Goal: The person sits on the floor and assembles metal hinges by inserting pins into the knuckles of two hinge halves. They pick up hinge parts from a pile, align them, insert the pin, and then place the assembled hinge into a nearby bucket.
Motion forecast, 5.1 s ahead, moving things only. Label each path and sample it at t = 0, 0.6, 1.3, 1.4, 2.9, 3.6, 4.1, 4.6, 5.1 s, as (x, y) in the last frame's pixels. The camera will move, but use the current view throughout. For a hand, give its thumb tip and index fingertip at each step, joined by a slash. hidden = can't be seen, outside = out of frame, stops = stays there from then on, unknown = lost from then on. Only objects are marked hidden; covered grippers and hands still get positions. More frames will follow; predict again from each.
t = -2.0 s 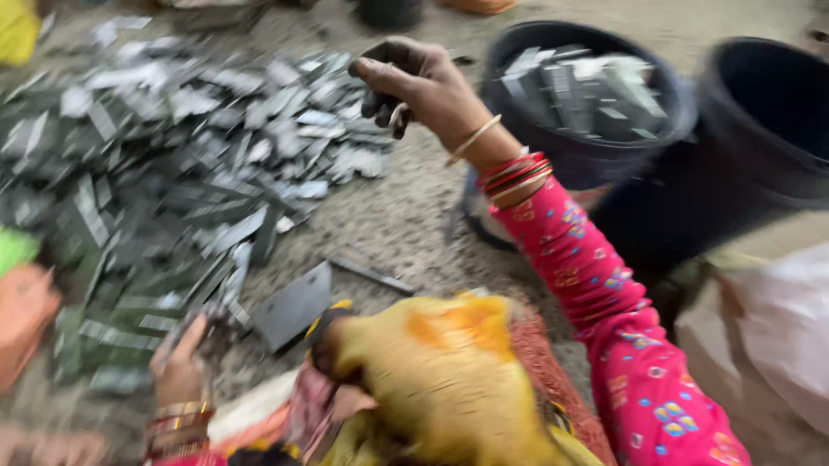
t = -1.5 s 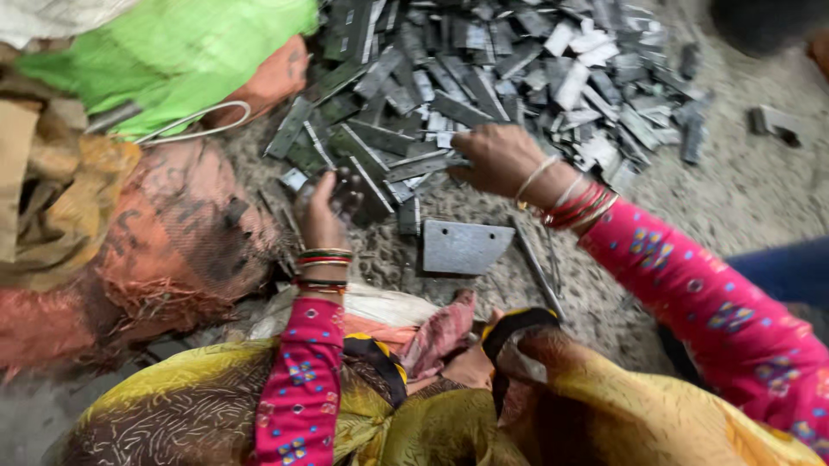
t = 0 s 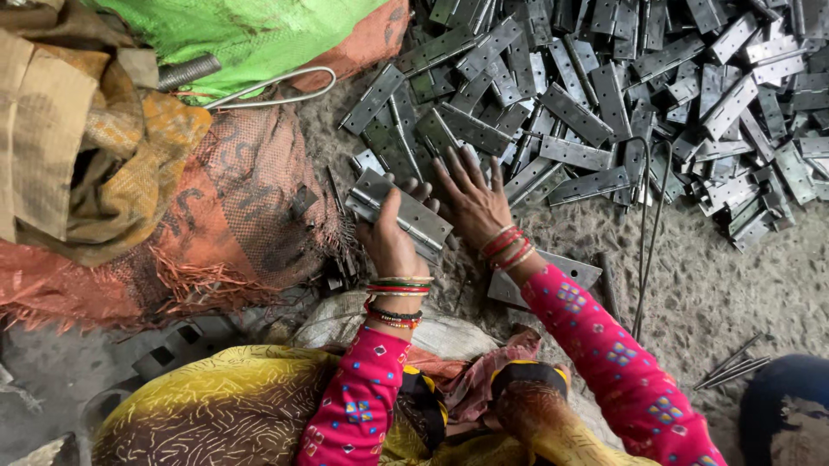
stack of steel hinges: (399, 215) (411, 216) (435, 228) (432, 226) (421, 221) (425, 218) (435, 231) (448, 240) (456, 242)
steel hinge: (444, 145) (467, 188) (444, 217) (441, 217) hidden hidden hidden hidden hidden
steel hinge: hidden (435, 151) (435, 151) (435, 151) (436, 144) (543, 251) (567, 247) (492, 261) (504, 262)
left hand: (394, 190)/(384, 184) (408, 192)/(406, 185) (448, 209)/(444, 198) (443, 210)/(440, 197) (426, 200)/(403, 198) (435, 197)/(395, 211) (457, 214)/(442, 224) (482, 233)/(469, 219) (482, 238)/(473, 241)
right hand: (438, 205)/(438, 160) (478, 221)/(480, 211) (483, 175)/(494, 166) (471, 193)/(477, 177) (448, 175)/(465, 164) (538, 287)/(564, 255) (574, 273)/(574, 264) (499, 298)/(509, 260) (528, 283)/(524, 259)

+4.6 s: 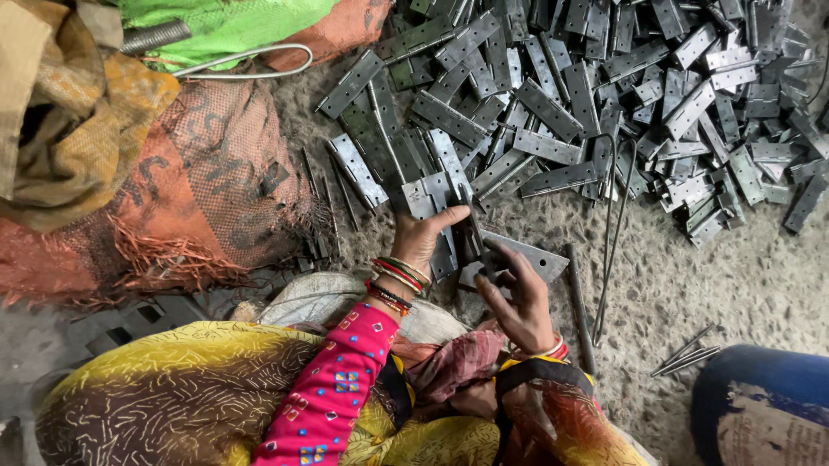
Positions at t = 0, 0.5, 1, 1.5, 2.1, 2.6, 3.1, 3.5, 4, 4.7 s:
stack of steel hinges: (431, 220) (439, 223) (452, 237) (440, 232) (438, 233) (456, 228) (447, 228) (445, 227) (438, 227) (434, 229)
steel hinge: (474, 239) (486, 243) (469, 248) (453, 232) (446, 231) hidden hidden hidden hidden hidden
steel hinge: (505, 175) (505, 175) (505, 175) (503, 165) (547, 180) (463, 226) (457, 224) (458, 225) (448, 225) (447, 226)
steel hinge: (558, 179) (558, 179) (558, 179) (558, 179) (558, 179) (558, 179) (556, 199) (634, 191) (540, 256) (554, 262)
left hand: (465, 213)/(453, 200) (465, 219)/(456, 223) (465, 214)/(466, 213) (451, 210)/(447, 207) (451, 206)/(445, 215) (468, 220)/(467, 208) (456, 215)/(455, 212) (460, 222)/(454, 215) (447, 220)/(442, 212) (446, 219)/(440, 212)
right hand: (480, 277)/(490, 240) (508, 265)/(505, 243) (496, 237)/(500, 212) (482, 173)/(504, 160) (549, 187)/(559, 158) (552, 191)/(562, 160) (558, 221)/(571, 197) (619, 227)/(635, 220) (531, 280)/(554, 252) (556, 279)/(574, 271)

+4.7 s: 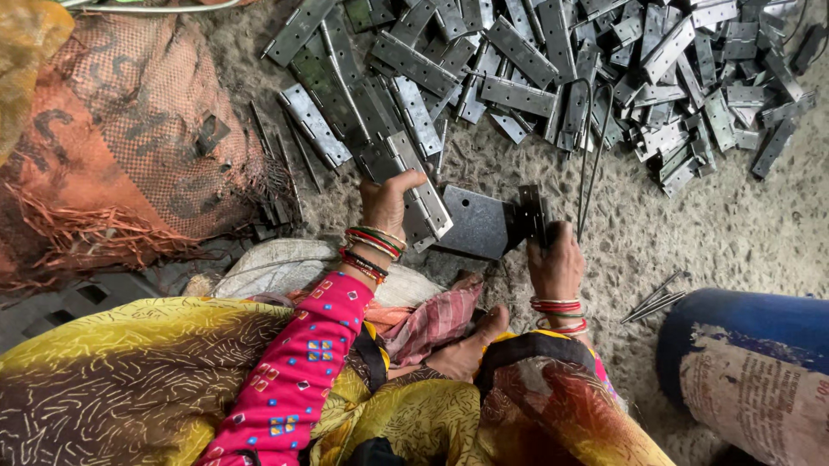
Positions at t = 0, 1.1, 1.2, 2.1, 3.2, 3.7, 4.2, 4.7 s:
stack of steel hinges: (407, 189) (381, 172) (385, 172) (438, 188) (426, 181) (439, 207) (526, 210) (527, 225)
metal-handled hammer: (562, 257) (562, 257) (562, 257) (562, 257) (562, 257) (559, 245) (558, 239) (562, 247)
steel hinge: (420, 185) (389, 165) (393, 166) hidden hidden hidden hidden hidden
steel hinge: (532, 216) (571, 218) (571, 217) (448, 168) hidden hidden hidden hidden
steel hinge: (518, 97) (518, 97) (518, 97) (518, 97) (514, 202) (449, 209) hidden hidden
left hand: (419, 178)/(413, 171) (388, 156)/(381, 156) (392, 158)/(386, 157) (416, 157)/(437, 156) (417, 160)/(426, 160) (446, 182)/(449, 179) (546, 231)/(528, 188) (536, 242)/(532, 204)
right hand: (533, 238)/(551, 229) (559, 232)/(577, 232) (558, 234)/(576, 231) (506, 128)/(530, 104) (503, 229)/(508, 220) (503, 207)/(501, 201) (555, 279)/(568, 275) (558, 276)/(561, 282)

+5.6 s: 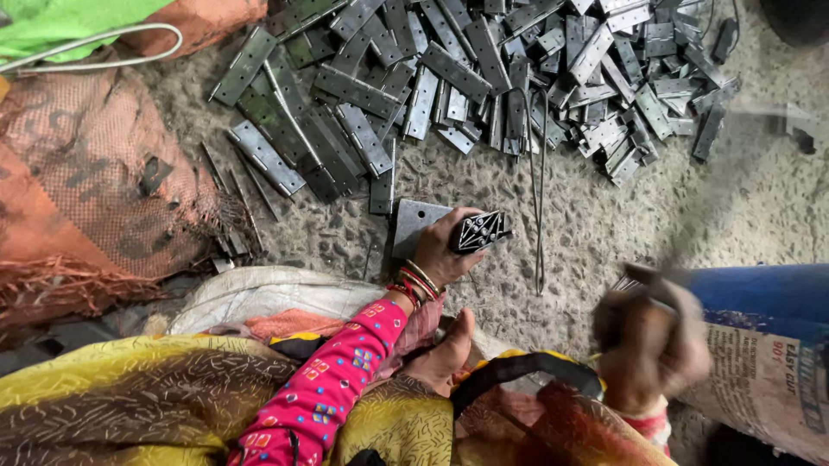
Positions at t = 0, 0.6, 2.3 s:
metal-handled hammer: (706, 201) (664, 218) (678, 206)

